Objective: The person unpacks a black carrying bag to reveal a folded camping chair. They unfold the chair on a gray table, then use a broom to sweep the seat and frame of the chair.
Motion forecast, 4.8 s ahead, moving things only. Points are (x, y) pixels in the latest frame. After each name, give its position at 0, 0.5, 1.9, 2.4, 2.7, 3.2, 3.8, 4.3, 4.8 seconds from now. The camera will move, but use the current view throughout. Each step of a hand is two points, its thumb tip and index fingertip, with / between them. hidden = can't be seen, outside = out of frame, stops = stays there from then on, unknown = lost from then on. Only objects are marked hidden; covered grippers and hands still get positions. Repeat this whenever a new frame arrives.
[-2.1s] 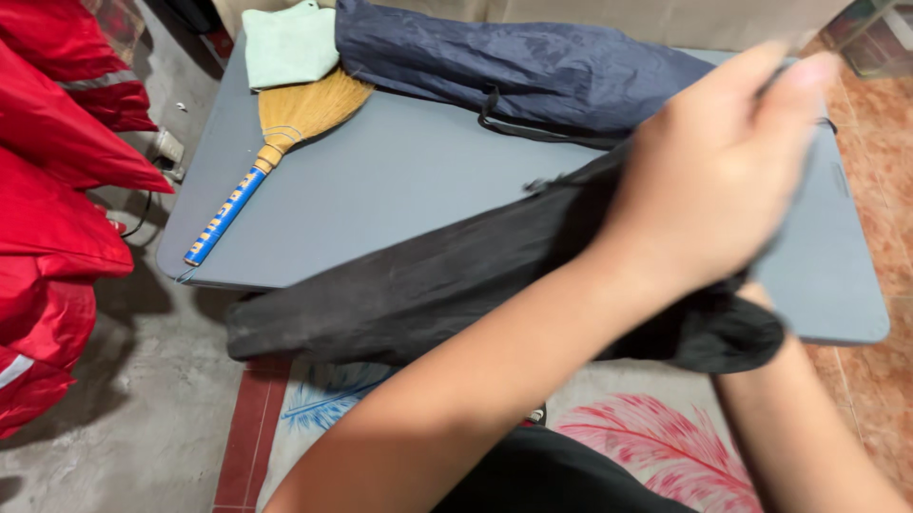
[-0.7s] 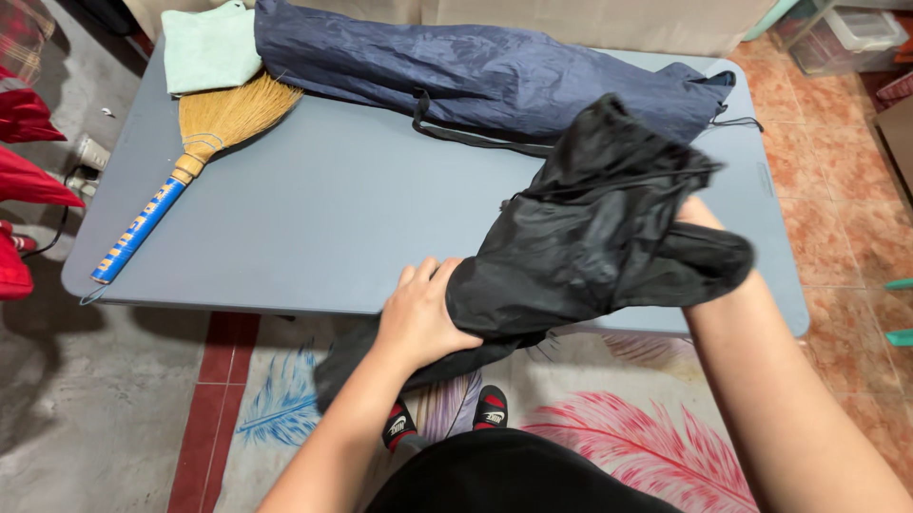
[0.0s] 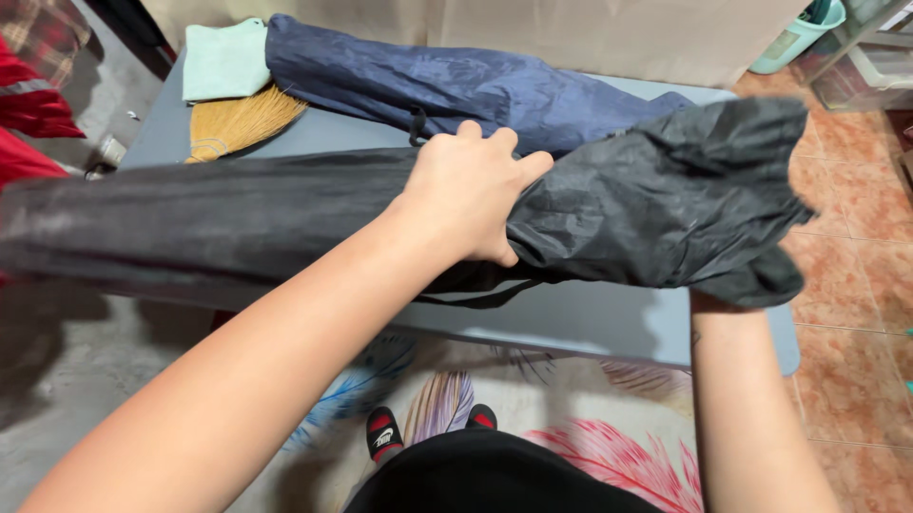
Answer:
black carrying bag: (385, 221) (437, 224) (391, 245) (414, 241) (422, 234) (453, 144) (428, 31) (427, 42) (427, 151)
folded black camping chair: hidden hidden (632, 308) (631, 300) (642, 277) (692, 136) outside outside (760, 111)
left hand: (502, 261)/(532, 165) (522, 259)/(547, 190) (582, 296)/(652, 243) (596, 285)/(621, 256) (586, 299)/(611, 258) (626, 172)/(649, 110) outside (720, 5)/outside (516, 155)/(527, 76)
right hand: (745, 155)/(700, 137) (691, 222)/(661, 221) (616, 245)/(615, 249) (638, 229)/(623, 231) (641, 254)/(633, 228) (718, 179)/(688, 160) outside (676, 24)/outside (649, 128)/(670, 111)

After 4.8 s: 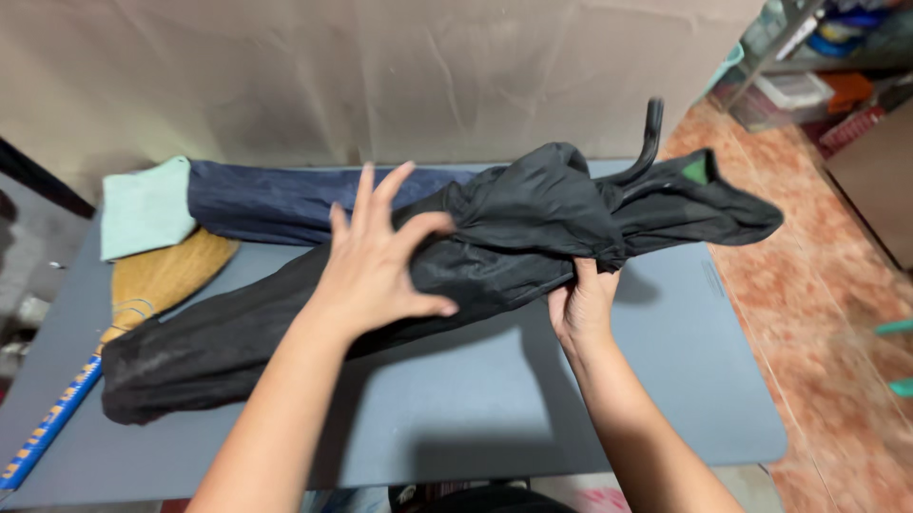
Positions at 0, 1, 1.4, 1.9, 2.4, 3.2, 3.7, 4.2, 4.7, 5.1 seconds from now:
black carrying bag: (357, 299) (346, 350) (329, 351) (289, 352) (289, 367) (351, 354) (370, 330) (357, 330) (359, 331) (348, 343)
folded black camping chair: (685, 200) (615, 280) (610, 279) (610, 279) (558, 299) (605, 315) (601, 299) (607, 296) (595, 297) (587, 303)
left hand: (447, 299)/(438, 227) (461, 353)/(468, 319) (433, 365)/(425, 333) (374, 332)/(371, 330) (391, 353)/(362, 358) (295, 343)/(274, 354) (212, 342)/(199, 350) (162, 347)/(172, 359) (207, 315)/(187, 313) (212, 303)/(226, 321)
right hand: (579, 240)/(598, 213) (548, 337)/(564, 324) (560, 294)/(570, 289) (468, 332)/(470, 325) (586, 326)/(558, 259) (667, 320)/(648, 287) (564, 341)/(541, 273) (532, 338)/(502, 277) (488, 308)/(492, 283) (457, 308)/(460, 299)

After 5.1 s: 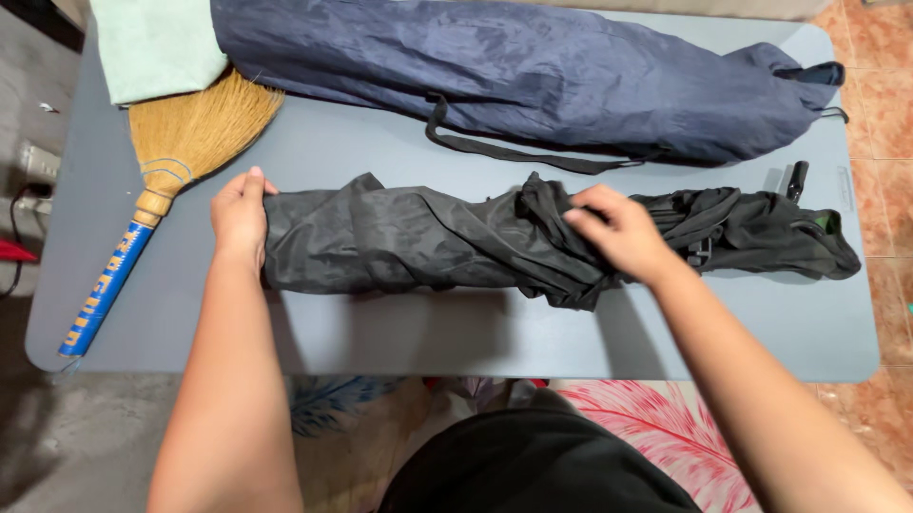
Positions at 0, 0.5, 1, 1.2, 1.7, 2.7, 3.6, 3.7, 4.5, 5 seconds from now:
black carrying bag: (428, 239) (417, 241) (417, 220) (394, 223) (379, 234) (342, 234) (366, 224) (356, 222) (327, 217) (322, 202)
folded black camping chair: (713, 232) (721, 231) (725, 224) (721, 228) (712, 226) (667, 234) (667, 234) (667, 234) (665, 224) (635, 212)
left hand: (257, 167)/(273, 190) (247, 203)/(224, 217) (202, 165)/(149, 157) (404, 208)/(398, 182) (410, 206)/(379, 203) (248, 259)/(241, 285) (239, 197)/(272, 194) (259, 190)/(281, 200) (240, 175)/(222, 166) (228, 178)/(223, 171)
right hand: (572, 219)/(573, 208) (644, 263)/(622, 195) (648, 247)/(634, 184) (611, 257)/(613, 194) (619, 265)/(611, 204) (473, 270)/(460, 220) (249, 214)/(257, 176) (255, 208)/(258, 183) (523, 253)/(516, 196) (474, 214)/(474, 200)

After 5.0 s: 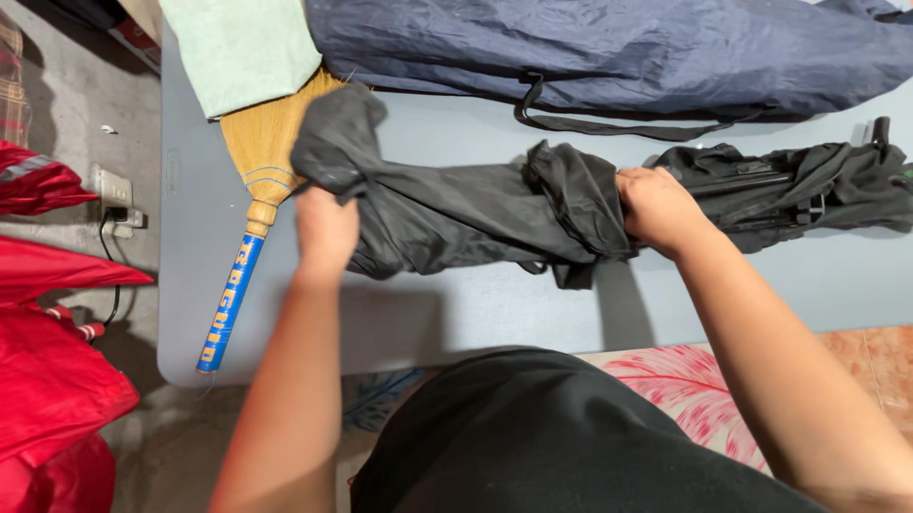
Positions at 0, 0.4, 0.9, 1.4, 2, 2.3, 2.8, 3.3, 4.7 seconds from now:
black carrying bag: (449, 211) (370, 166) (400, 165) (311, 156) (377, 127) (342, 94) (316, 149) (313, 128) (283, 79)
folded black camping chair: (742, 197) (697, 205) (678, 202) (674, 204) (666, 199) (666, 199) (666, 199) (666, 199) (635, 215)
left hand: (353, 192)/(344, 185) (261, 144)/(247, 141) (397, 195)/(332, 177) (226, 164)/(200, 155) (337, 60)/(345, 49) (279, 42)/(314, 40) (340, 173)/(324, 141) (371, 158)/(354, 120) (335, 105)/(314, 84)
right hand: (613, 213)/(613, 199) (587, 195)/(581, 173) (532, 212)/(513, 171) (589, 189)/(565, 167) (471, 225)/(496, 108) (418, 191)/(424, 161) (413, 165)/(405, 141) (417, 153)/(420, 141) (430, 243)/(415, 155)

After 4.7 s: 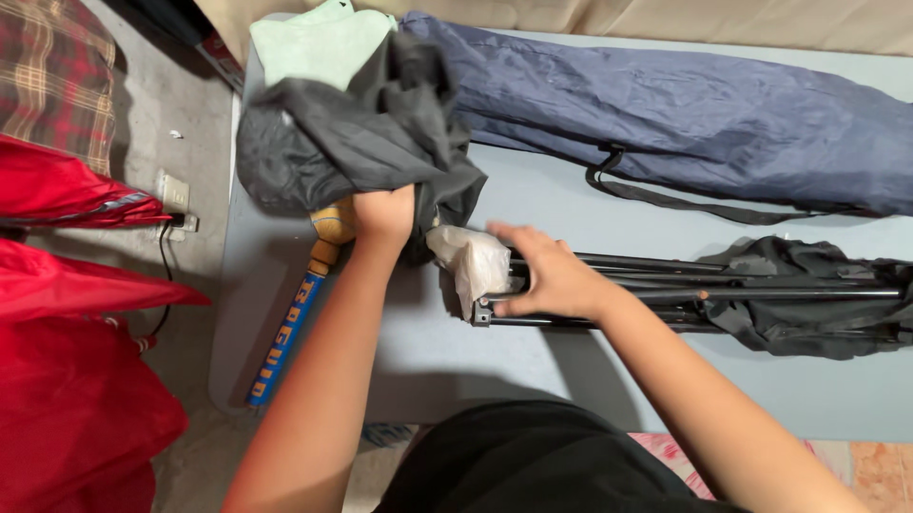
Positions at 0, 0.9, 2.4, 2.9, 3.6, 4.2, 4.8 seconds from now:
black carrying bag: (364, 143) outside (464, 74) (436, 55) stops
long navy blue packed bag: (699, 121) (699, 121) (699, 121) (688, 124) (705, 135) (775, 213) (747, 481)
left hand: (409, 168)/(389, 146) (506, 52)/(493, 0) (627, 99)/(638, 53) (651, 170)/(677, 82) (667, 160)/(717, 94) (731, 241)/(784, 124) (703, 498)/(752, 403)
right hand: (499, 314)/(488, 225) (600, 40)/outside (719, 104)/(723, 74) (755, 206)/(723, 220) (771, 174)/(766, 198) outside/(887, 191) (861, 489)/(819, 440)

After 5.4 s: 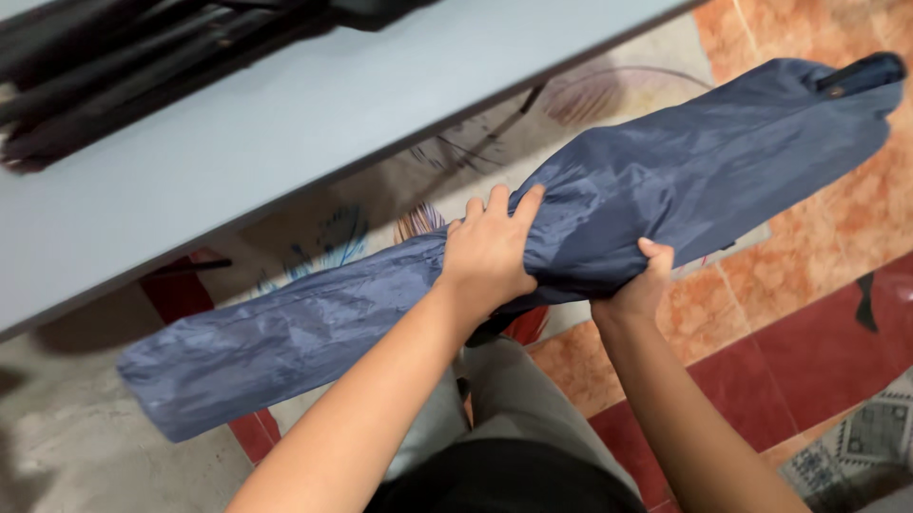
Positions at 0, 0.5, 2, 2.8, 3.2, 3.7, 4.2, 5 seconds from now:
folded black camping chair: (185, 50) (185, 50) (185, 50) (185, 50) (185, 50) (185, 50) (479, 72) (413, 33)
long navy blue packed bag: (528, 242) (471, 195) (404, 136) (424, 127) (424, 127) (424, 127) hidden hidden
left hand: (521, 283)/(538, 187) (447, 234)/(455, 163) (376, 161)/(375, 116) (427, 157)/(417, 115) (497, 202)/(487, 166) (554, 181)/(565, 165) (445, 90)/(425, 64) (432, 89)/(400, 76)
right hand: (646, 241)/(622, 211) (537, 201)/(524, 206) (461, 133)/(474, 126) (490, 155)/(494, 126) (536, 183)/(544, 153) (593, 179)/(586, 149) (535, 102)/(524, 49) (529, 79)/(538, 39)

